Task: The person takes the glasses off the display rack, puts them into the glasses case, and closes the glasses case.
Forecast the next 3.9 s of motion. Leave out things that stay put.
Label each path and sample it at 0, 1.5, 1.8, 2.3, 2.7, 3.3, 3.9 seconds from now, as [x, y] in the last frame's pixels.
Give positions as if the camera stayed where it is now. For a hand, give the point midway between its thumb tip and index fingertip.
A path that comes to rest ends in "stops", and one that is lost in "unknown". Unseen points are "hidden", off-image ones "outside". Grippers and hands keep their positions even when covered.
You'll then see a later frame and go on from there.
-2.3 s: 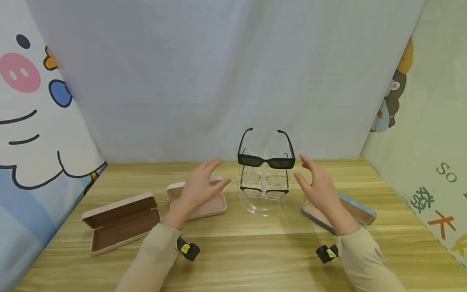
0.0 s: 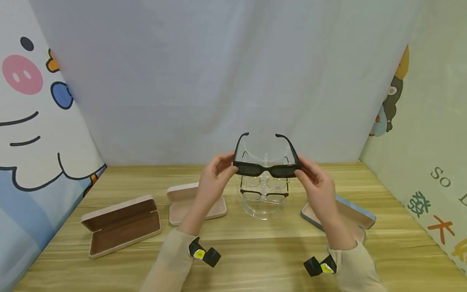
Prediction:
black sunglasses: [266, 170] [271, 182] [271, 181] [274, 180] [274, 181] [274, 181] [283, 185]
left hand: [234, 159] [235, 171] [234, 169] [235, 168] [240, 174] [240, 177] [252, 178]
right hand: [290, 163] [296, 174] [296, 174] [298, 175] [299, 175] [297, 178] [305, 181]

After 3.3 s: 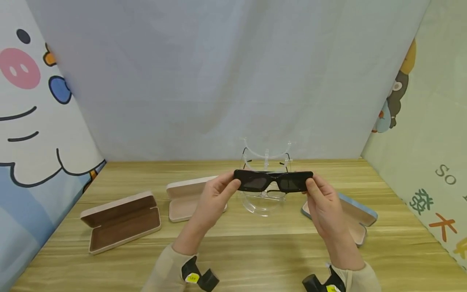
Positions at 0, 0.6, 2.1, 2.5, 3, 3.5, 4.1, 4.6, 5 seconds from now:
black sunglasses: [274, 180] [283, 183] [325, 206] [333, 210] [334, 212] [335, 215] stops
left hand: [241, 175] [252, 176] [290, 193] [298, 197] [301, 200] [297, 203] [299, 206] [302, 206] [305, 195]
right hand: [297, 177] [304, 179] [343, 211] [350, 217] [351, 220] [353, 222] [352, 224] [352, 224] [362, 214]

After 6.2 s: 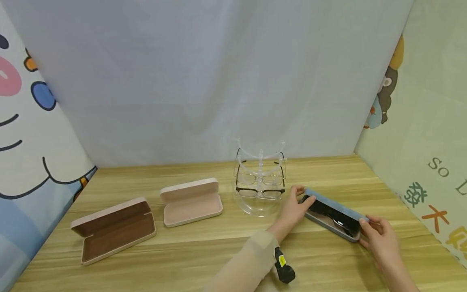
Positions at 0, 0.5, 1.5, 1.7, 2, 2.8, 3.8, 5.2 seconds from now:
thin metal-frame glasses: [260, 178] [260, 178] [260, 178] [260, 178] [260, 178] [260, 178] [260, 177] [261, 167]
blue glasses case: [333, 214] [335, 215] [334, 219] [331, 219] [343, 227] stops
left hand: [303, 190] [302, 193] [296, 205] [291, 209] [274, 204] [234, 172] [233, 169] [228, 160]
right hand: [349, 213] [348, 216] [342, 209] [332, 203] [309, 196] [280, 176] [275, 173] [287, 166]

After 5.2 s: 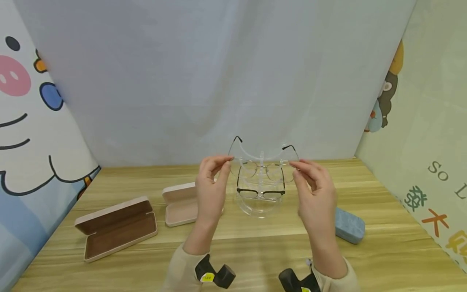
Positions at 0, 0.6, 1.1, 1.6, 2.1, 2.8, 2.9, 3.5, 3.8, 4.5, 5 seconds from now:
thin metal-frame glasses: [261, 168] [262, 167] [262, 167] [258, 167] [257, 166] [256, 166] [256, 166] [242, 174] [229, 182] [208, 195] [199, 202]
left hand: [229, 160] [230, 160] [229, 160] [225, 158] [225, 158] [226, 158] [225, 159] [212, 168] [201, 178] [184, 193] [178, 198]
right hand: [286, 167] [288, 165] [288, 165] [283, 166] [282, 166] [281, 166] [279, 166] [265, 171] [254, 177] [229, 187] [219, 192]

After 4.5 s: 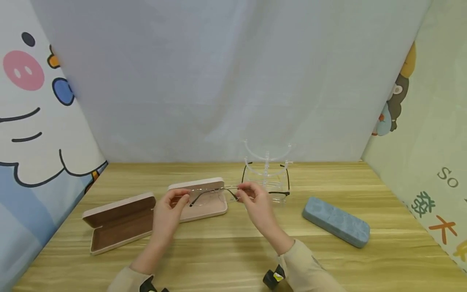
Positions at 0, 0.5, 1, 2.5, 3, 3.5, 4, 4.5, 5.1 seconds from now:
thin metal-frame glasses: [213, 193] [203, 199] [201, 204] [200, 206] [200, 206] [200, 206] [200, 206] [200, 206] hidden
left hand: [189, 190] [182, 196] [179, 200] [175, 191] [178, 194] [176, 192] [176, 196] [177, 198] [179, 206]
right hand: [234, 186] [223, 191] [218, 193] [220, 185] [217, 184] [219, 186] [219, 189] [219, 192] [220, 198]

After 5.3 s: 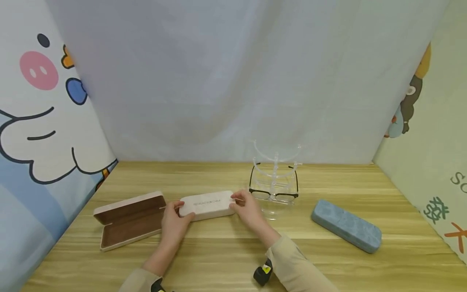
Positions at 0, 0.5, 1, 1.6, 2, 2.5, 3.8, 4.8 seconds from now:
black half-rim glasses: [274, 195] [274, 195] [274, 195] [273, 196] [273, 197] [274, 195] [277, 188] [274, 185]
left hand: [189, 205] [209, 196] [242, 192] [254, 186] [252, 187] [248, 186] [243, 182] [237, 175]
right hand: [228, 197] [247, 197] [281, 190] [287, 189] [287, 191] [290, 188] [303, 180] [305, 185]

